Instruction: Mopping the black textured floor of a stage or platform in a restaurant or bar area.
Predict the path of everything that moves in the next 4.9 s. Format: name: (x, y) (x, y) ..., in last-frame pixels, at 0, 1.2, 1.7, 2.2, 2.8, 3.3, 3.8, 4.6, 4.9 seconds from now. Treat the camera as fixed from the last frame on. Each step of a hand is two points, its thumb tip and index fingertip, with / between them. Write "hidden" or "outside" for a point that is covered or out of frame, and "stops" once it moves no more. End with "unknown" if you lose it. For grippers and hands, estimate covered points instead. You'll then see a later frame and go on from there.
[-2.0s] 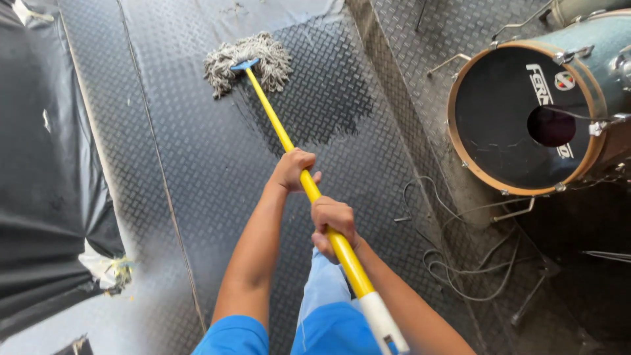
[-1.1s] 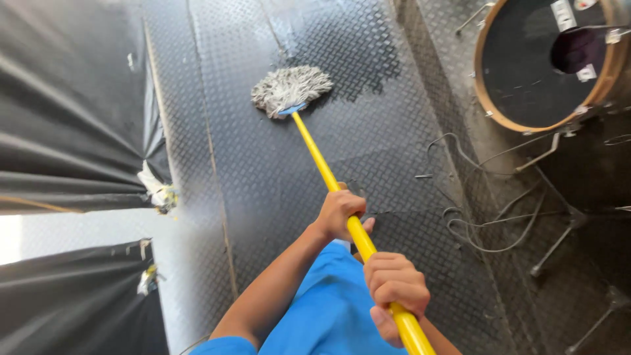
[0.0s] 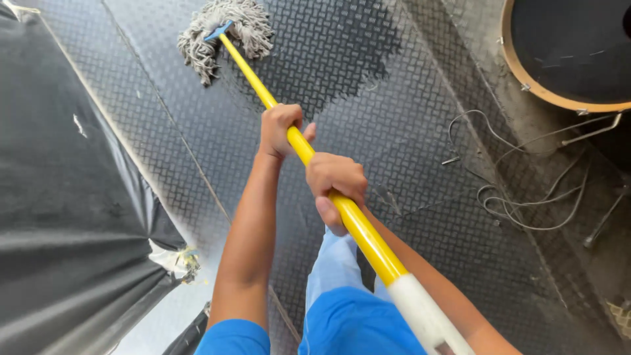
string mop with yellow handle: (266, 98) outside (356, 342) (248, 187) (268, 221) outside outside (166, 194) (183, 193)
left hand: (318, 129)/(294, 130) outside (402, 306)/(376, 306) (298, 190)/(284, 191) (310, 213)/(297, 214) (391, 348)/(379, 351) (365, 345)/(351, 346) (245, 203)/(228, 204) (255, 198)/(239, 197)
right hand: (314, 201)/(320, 205) outside outside (298, 322)/(310, 309) outside/(340, 344) outside outside (211, 330)/(224, 319) (226, 330)/(237, 319)

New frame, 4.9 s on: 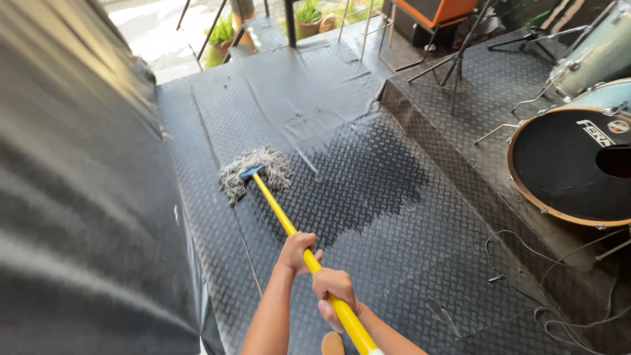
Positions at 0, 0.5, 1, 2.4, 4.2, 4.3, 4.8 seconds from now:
string mop with yellow handle: (285, 222) (359, 343) outside (269, 274) outside (225, 333) (220, 262)
left hand: (318, 257)/(308, 253) outside outside (311, 317)/(301, 316) outside outside (275, 286)/(260, 284)
right hand: (320, 309)/(328, 305) outside outside outside outside outside outside

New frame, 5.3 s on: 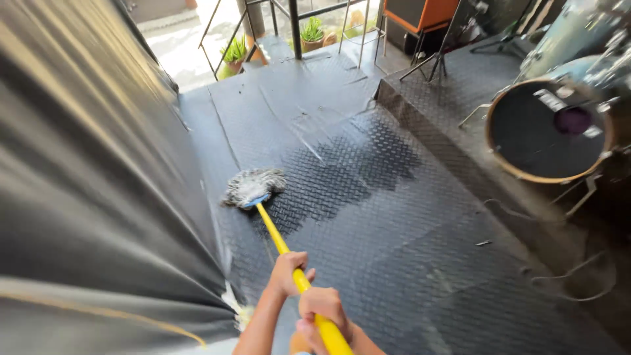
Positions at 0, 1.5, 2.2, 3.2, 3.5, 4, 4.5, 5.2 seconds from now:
string mop with yellow handle: (278, 241) (289, 290) outside outside outside outside outside outside
left hand: (313, 274)/(299, 270) (332, 336)/(321, 331) outside outside outside outside outside outside
right hand: (307, 324)/(311, 312) outside outside outside outside outside unknown

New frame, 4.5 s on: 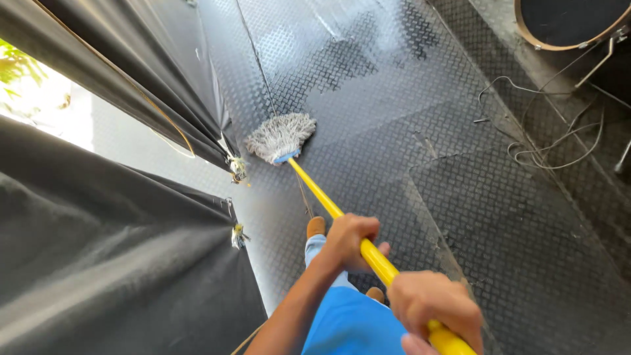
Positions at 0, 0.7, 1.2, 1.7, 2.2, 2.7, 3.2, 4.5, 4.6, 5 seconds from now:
string mop with yellow handle: (330, 206) (325, 243) (291, 321) outside outside (317, 324) (313, 208) outside outside outside
left hand: (381, 251)/(364, 245) (364, 289)/(352, 284) (337, 353)/(322, 347) outside outside (361, 349)/(348, 343) (352, 245)/(339, 237) outside outside outside
right hand: (402, 338)/(420, 339) outside outside outside outside outside (354, 314)/(360, 318) outside outside outside

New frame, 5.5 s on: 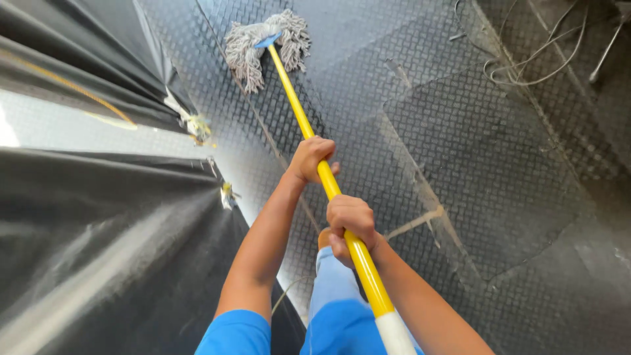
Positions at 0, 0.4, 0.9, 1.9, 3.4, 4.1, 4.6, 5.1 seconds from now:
string mop with yellow handle: (305, 125) (310, 133) outside (372, 241) outside (371, 307) (362, 131) (341, 38)
left hand: (339, 168)/(324, 160) (351, 169)/(335, 160) outside (399, 262)/(386, 261) outside (392, 339)/(382, 335) (391, 188)/(377, 180) (373, 112)/(360, 101)
right hand: (326, 236)/(339, 240) (356, 246)/(369, 251) outside outside outside outside (356, 282)/(372, 284) (333, 166)/(345, 174)

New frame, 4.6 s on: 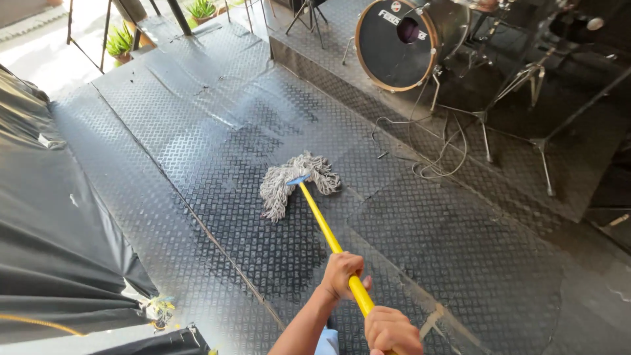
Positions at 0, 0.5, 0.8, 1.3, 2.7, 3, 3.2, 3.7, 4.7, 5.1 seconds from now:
string mop with yellow handle: (330, 238) (298, 188) (303, 195) (345, 265) (310, 259) (300, 222) (289, 174) (297, 147) (303, 104) (324, 153)
left hand: (368, 281)/(354, 277) (333, 230)/(322, 224) (333, 242)/(326, 234) (379, 303)/(369, 296) (351, 317)/(341, 307) (336, 272)/(326, 263) (322, 219)/(312, 211) (323, 158)/(311, 153) (339, 138)/(324, 142) (381, 193)/(365, 196)
right hand: (367, 352)/(382, 354) (317, 268)/(328, 273) (321, 281)/(332, 280) outside outside (323, 316)/(335, 324) (311, 253)/(324, 259) (328, 213)/(328, 216) (329, 115)/(341, 125) (390, 202)/(399, 209)

